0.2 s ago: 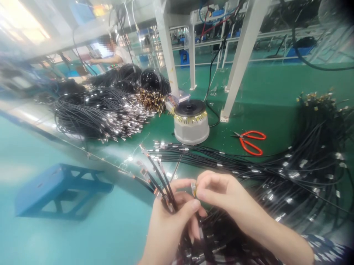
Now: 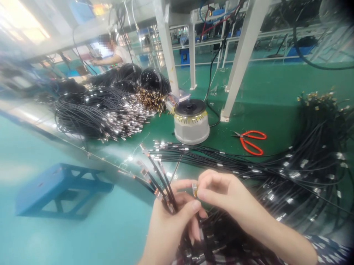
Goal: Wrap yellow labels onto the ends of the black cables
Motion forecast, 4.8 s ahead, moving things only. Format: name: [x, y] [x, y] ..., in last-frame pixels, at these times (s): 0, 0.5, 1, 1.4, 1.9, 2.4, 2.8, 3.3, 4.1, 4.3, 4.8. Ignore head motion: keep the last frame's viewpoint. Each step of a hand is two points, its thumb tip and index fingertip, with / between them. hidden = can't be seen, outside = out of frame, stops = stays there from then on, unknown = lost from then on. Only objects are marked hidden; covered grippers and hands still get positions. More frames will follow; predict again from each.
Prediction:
yellow label: [196, 191] [196, 190] [195, 189] [193, 190] [193, 193] [194, 200] hidden hidden hidden hidden hidden
yellow label: hidden hidden hidden hidden hidden hidden hidden hidden hidden [208, 192] [196, 194]
left hand: [198, 198]/[193, 186] [200, 196]/[195, 186] [195, 192]/[188, 186] [197, 193]/[193, 203] [201, 200]/[193, 202] [196, 204]/[199, 214] [193, 213]/[213, 247] [208, 206]/[201, 220] [195, 193]/[190, 195] [196, 194]/[189, 196] [200, 201]/[192, 191]
right hand: [196, 192]/[204, 201] [195, 189]/[203, 200] [197, 189]/[199, 200] [194, 186]/[204, 205] [192, 191]/[202, 203] [194, 197]/[194, 205] [205, 174]/[201, 181] [177, 187]/[183, 187] [200, 203]/[200, 201] [210, 192]/[217, 187] [198, 199]/[209, 192]

